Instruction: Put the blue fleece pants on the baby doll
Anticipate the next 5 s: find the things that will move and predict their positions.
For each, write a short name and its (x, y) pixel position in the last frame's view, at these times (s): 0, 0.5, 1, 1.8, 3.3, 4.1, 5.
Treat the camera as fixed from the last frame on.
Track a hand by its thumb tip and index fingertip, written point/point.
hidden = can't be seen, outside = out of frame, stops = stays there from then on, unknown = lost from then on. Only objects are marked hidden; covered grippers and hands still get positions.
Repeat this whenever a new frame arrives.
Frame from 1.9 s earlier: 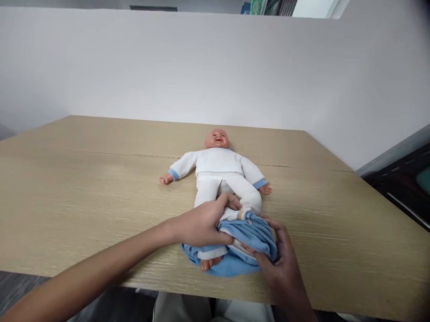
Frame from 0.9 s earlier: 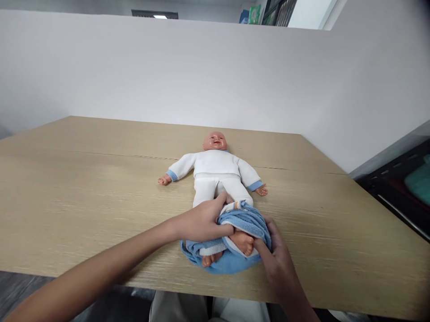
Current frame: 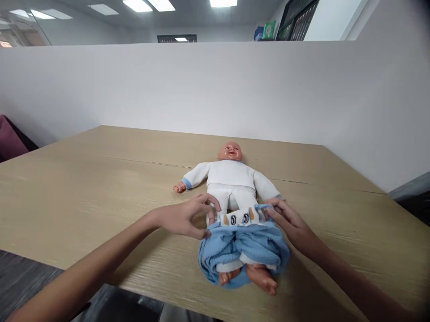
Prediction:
blue fleece pants: (243, 244) (232, 234) (231, 226) (231, 224) (229, 216) stops
left hand: (210, 241)/(211, 229) (211, 209)/(204, 210) (208, 198)/(210, 198) (208, 202)/(218, 200) (210, 185)/(208, 192) (209, 182)/(204, 188) (209, 186)/(213, 184)
right hand: (267, 208)/(264, 214) (259, 235)/(250, 227) (257, 203)/(245, 200) (254, 209)/(242, 203) (252, 190)/(248, 189) (251, 193)/(243, 186) unknown

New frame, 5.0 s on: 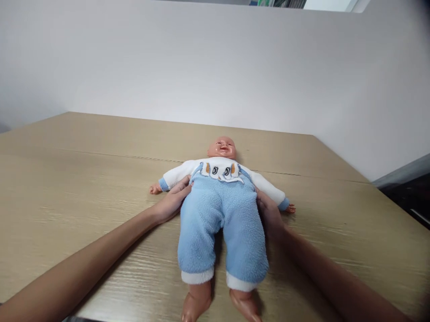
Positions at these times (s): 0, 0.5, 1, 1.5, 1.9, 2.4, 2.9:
left hand: (198, 183)/(202, 179) (193, 184)/(194, 185) (192, 174)/(188, 178) (196, 176)/(192, 184) (193, 173)/(193, 181) (196, 181)/(192, 188) (196, 177)/(199, 181)

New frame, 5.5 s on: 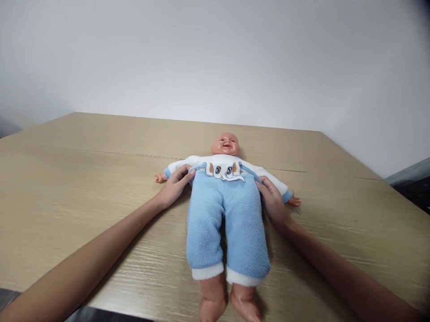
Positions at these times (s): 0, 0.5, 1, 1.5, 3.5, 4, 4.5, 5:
left hand: (197, 170)/(193, 179) (193, 170)/(192, 169) (194, 173)/(194, 174) (192, 182)/(196, 177) unknown
right hand: (253, 181)/(252, 187) (245, 151)/(248, 158) (188, 172)/(184, 168) (205, 157)/(192, 149) (215, 159)/(213, 159) (217, 157)/(218, 157) (215, 157)/(217, 156) (222, 163)/(226, 165)

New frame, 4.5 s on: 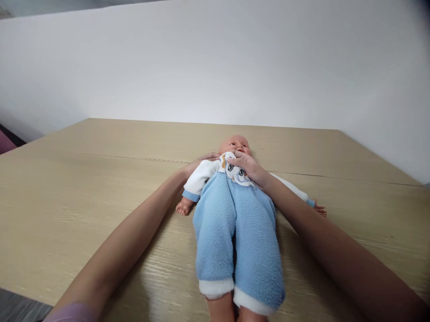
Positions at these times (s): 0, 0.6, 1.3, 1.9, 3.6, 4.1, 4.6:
blue fleece pants: (236, 214) (238, 214) (237, 222) (237, 226) (232, 218) (233, 220) (235, 223)
right hand: (223, 161)/(225, 161) (230, 168)/(235, 170) (298, 211)/(297, 197) (297, 180)/(308, 166) (262, 163)/(260, 173) unknown

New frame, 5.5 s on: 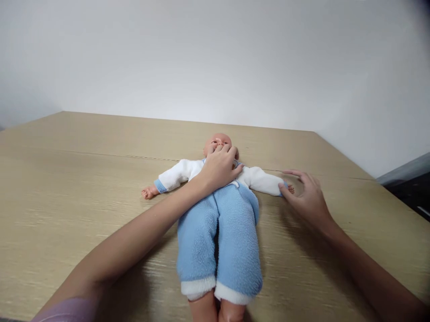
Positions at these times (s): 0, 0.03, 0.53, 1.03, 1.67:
left hand: (243, 165)/(237, 160) (244, 165)/(239, 159) (262, 192)/(248, 189) (257, 177)/(254, 176) (257, 181)/(256, 169)
right hand: (277, 183)/(281, 175) (277, 184)/(281, 175) (256, 195)/(256, 196) (270, 193)/(274, 177) (274, 189)/(283, 168)

